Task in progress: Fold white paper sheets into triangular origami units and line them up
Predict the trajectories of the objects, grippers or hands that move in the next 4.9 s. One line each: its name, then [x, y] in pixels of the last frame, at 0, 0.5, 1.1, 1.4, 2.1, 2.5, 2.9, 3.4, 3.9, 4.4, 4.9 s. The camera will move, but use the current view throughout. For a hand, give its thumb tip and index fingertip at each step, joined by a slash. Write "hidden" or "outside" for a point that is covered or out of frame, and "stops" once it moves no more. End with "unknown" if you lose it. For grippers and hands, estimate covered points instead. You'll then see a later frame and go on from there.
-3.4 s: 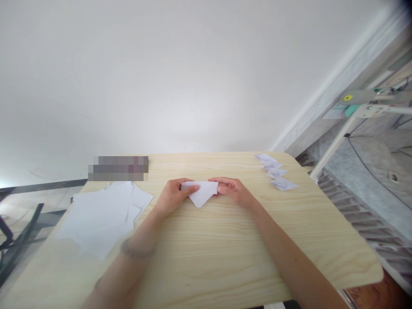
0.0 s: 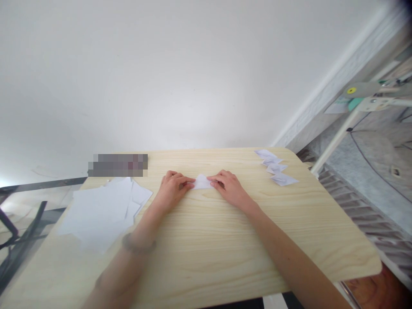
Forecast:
right hand: [213, 183]/[207, 180] [206, 192]/[196, 191] [215, 187]/[209, 192] [223, 185]/[217, 189] [213, 187]/[207, 181] [209, 184]/[206, 184] [206, 186]/[204, 186] [213, 182]/[210, 183] [210, 186]/[208, 186] [211, 187]/[211, 187] [213, 185]/[219, 185]

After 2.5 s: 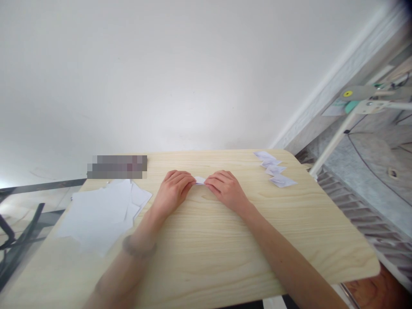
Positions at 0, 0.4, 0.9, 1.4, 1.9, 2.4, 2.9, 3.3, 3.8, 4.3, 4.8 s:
left hand: [194, 184]/[197, 183] [196, 188]/[198, 188] [192, 186]/[195, 185] [196, 189]/[199, 187] [193, 187]/[196, 183] [192, 186]/[194, 183] [194, 185]/[196, 176] [193, 184]/[191, 174] [192, 183]/[194, 183] [194, 187]/[199, 184] [192, 186]/[199, 182]
right hand: [208, 186]/[205, 186] [206, 188]/[204, 188] [213, 184]/[210, 184] [210, 188]/[208, 188] [210, 189]/[211, 189] [213, 186]/[219, 187] [210, 190]/[211, 189] [212, 187]/[210, 184] stops

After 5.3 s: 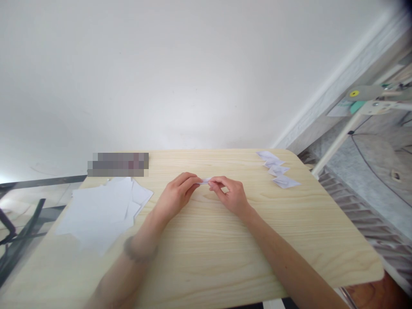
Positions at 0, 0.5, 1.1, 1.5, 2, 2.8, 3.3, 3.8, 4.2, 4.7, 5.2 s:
white paper origami piece: [203, 181] [201, 181] [206, 183] [206, 182] [203, 179] [195, 186] [194, 196] [196, 196] [195, 192] stops
left hand: [198, 187]/[204, 182] [199, 187]/[199, 179] [200, 189]/[203, 185] [198, 188]/[202, 185] [194, 182]/[200, 175] [201, 188]/[203, 183] [201, 187]/[203, 189] [201, 189]/[203, 190] [203, 191]/[206, 190] stops
right hand: [212, 185]/[209, 183] [215, 184]/[209, 179] [212, 185]/[209, 186] [212, 185]/[212, 185] [214, 184]/[212, 181] [212, 188]/[206, 186] [212, 191]/[205, 189] [216, 189]/[211, 187] [212, 188]/[211, 198] stops

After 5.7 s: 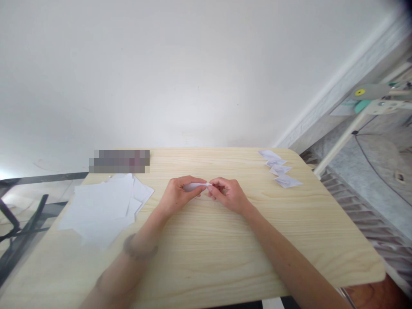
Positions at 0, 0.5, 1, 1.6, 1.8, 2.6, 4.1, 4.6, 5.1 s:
white paper origami piece: [195, 186] [195, 198] [194, 192] [196, 189] [201, 180] [209, 176] [209, 184] [207, 185] [211, 179]
left hand: [205, 188]/[206, 184] [205, 189]/[206, 189] [204, 189]/[208, 191] [204, 187]/[203, 182] [203, 186]/[201, 178] [199, 182]/[194, 176] [199, 184]/[201, 184] [200, 186]/[203, 186] [199, 183]/[196, 180]
right hand: [211, 189]/[208, 190] [211, 188]/[209, 194] [210, 187]/[208, 191] [214, 183]/[211, 186] [219, 178]/[216, 180] [216, 184]/[215, 176] [215, 187]/[209, 186] [213, 188]/[207, 187] [212, 184]/[211, 186]

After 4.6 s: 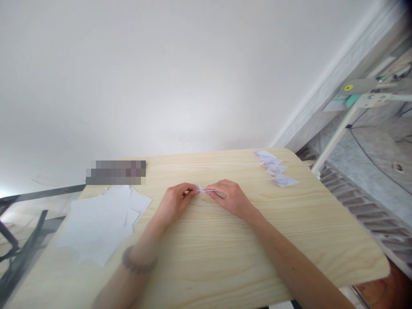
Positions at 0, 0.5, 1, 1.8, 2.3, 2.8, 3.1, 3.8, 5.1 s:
white paper origami piece: [203, 191] [208, 184] [209, 187] [201, 179] [203, 179] [204, 180] [202, 182] [201, 185] [202, 198]
left hand: [197, 192]/[200, 192] [195, 189]/[193, 187] [197, 192]/[196, 193] [194, 187]/[194, 189] [196, 189]/[196, 190] [197, 190]/[198, 192] [198, 191]/[199, 194] [195, 187]/[194, 178] [199, 187]/[206, 197]
right hand: [210, 193]/[204, 192] [209, 190]/[208, 191] [209, 191]/[212, 196] [217, 179]/[210, 183] [218, 179]/[213, 183] [219, 179]/[215, 188] [217, 179]/[215, 190] [210, 190]/[207, 188] [202, 199]/[206, 201]

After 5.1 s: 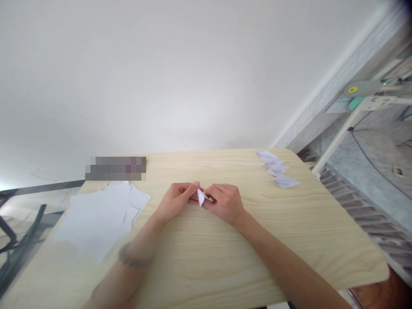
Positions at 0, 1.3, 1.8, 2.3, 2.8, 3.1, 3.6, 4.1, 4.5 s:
white paper origami piece: [202, 197] [198, 198] [201, 194] [202, 189] stops
left hand: [200, 185]/[206, 195] [197, 186]/[201, 193] [197, 186]/[202, 184] [198, 189]/[204, 187] [198, 189]/[203, 187] [194, 185]/[200, 186] [201, 196]/[202, 182] [201, 196]/[200, 182] [199, 195]/[194, 189]
right hand: [202, 197]/[206, 199] [208, 189]/[214, 199] [210, 186]/[216, 195] [213, 182]/[217, 193] [213, 181]/[215, 192] [212, 184]/[214, 195] [209, 186]/[211, 189] [209, 187]/[203, 185] [212, 190]/[211, 191]

